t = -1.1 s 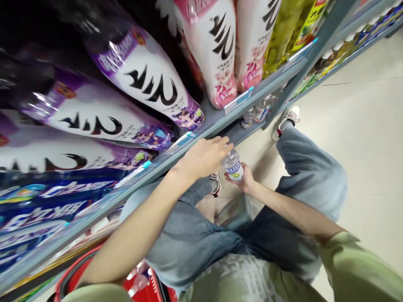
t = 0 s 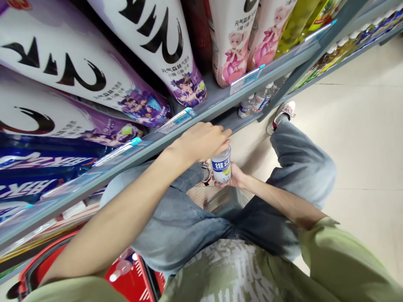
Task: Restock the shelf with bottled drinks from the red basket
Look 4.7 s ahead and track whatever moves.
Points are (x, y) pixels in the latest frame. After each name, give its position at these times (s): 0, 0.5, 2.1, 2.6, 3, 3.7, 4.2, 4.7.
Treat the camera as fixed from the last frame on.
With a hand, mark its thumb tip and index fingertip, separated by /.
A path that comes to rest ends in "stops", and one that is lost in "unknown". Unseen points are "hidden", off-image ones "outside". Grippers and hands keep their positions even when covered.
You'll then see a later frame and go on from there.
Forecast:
small clear drink bottle with blue and white label: (221, 163) (226, 161) (229, 167) (228, 170) (235, 189) (237, 188) (227, 166) (227, 163)
left hand: (228, 142)/(222, 138) (236, 142)/(230, 138) (238, 149)/(230, 151) (238, 154)/(233, 151) (254, 170)/(244, 167) (253, 165)/(243, 164) (233, 142)/(226, 142) (234, 135)/(230, 134)
right hand: (221, 164)/(212, 170) (228, 160)/(220, 163) (228, 153)/(223, 161) (225, 159)/(222, 168) (215, 184)/(218, 194) (207, 194)/(214, 213) (220, 162)/(215, 169) (223, 159)/(215, 172)

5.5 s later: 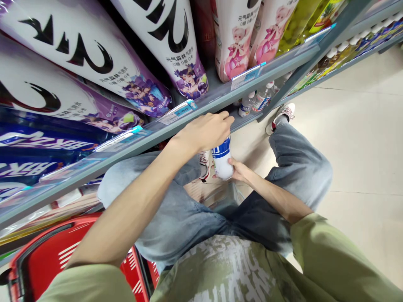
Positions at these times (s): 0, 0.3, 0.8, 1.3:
small clear drink bottle with blue and white label: (222, 155) (231, 154) (229, 150) (210, 131)
left hand: (228, 129)/(227, 128) (232, 126)/(233, 128) (237, 143)/(232, 139) (214, 139)/(210, 127)
right hand: (224, 158)/(216, 157) (233, 141)/(219, 160) (234, 144)/(230, 142) (232, 145)/(229, 146)

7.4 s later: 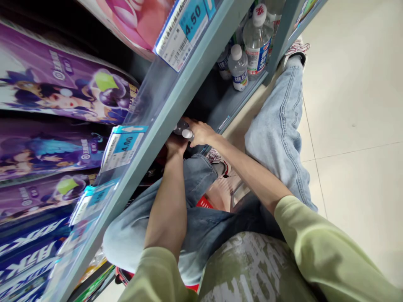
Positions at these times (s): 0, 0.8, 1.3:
small clear drink bottle with blue and white label: (183, 131) (190, 135) (191, 143)
left hand: (160, 122)/(182, 118) (178, 128)/(188, 126) (265, 213)/(262, 195)
right hand: (194, 146)/(182, 120) (201, 148)/(189, 121) (225, 161)/(220, 152)

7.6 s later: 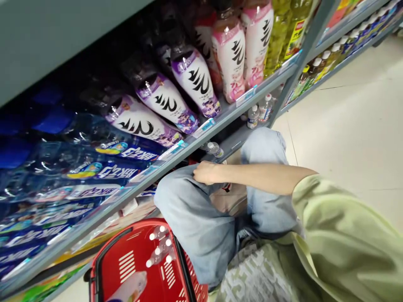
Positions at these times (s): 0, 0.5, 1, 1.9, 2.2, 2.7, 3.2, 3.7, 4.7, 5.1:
small clear drink bottle with blue and white label: hidden hidden (234, 151) (259, 168) (258, 164) (260, 165) (259, 164) (260, 163) (263, 160) (263, 157)
right hand: (205, 179)/(204, 182) (178, 150)/(181, 173) (241, 144)/(238, 149) (260, 168)/(255, 179) (260, 166)/(256, 179) (262, 166)/(256, 178) (261, 166)/(256, 177) (264, 162)/(255, 170) (263, 157)/(254, 165) (265, 158)/(258, 157)

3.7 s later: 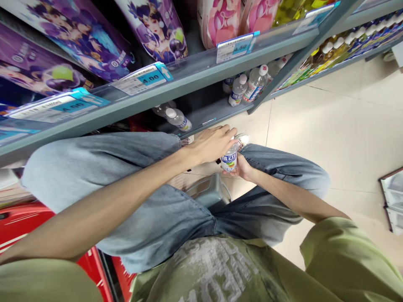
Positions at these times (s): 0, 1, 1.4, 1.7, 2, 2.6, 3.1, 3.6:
small clear drink bottle with blue and white label: (229, 155) (233, 153) (234, 150) (233, 151) (232, 150) (232, 149) (233, 148) (231, 157)
left hand: (235, 141)/(233, 137) (240, 146)/(238, 140) (230, 146)/(235, 142) (220, 144)/(227, 146) (219, 140)/(222, 146) (216, 138)/(225, 144) (223, 133)/(242, 134) (233, 138)/(241, 138)
right hand: (233, 152)/(222, 160) (234, 148)/(222, 154) (236, 150)/(229, 146) (238, 148)/(234, 147) (240, 148)/(238, 147) (241, 147)/(237, 146) (238, 146)/(225, 150) (227, 153)/(217, 165)

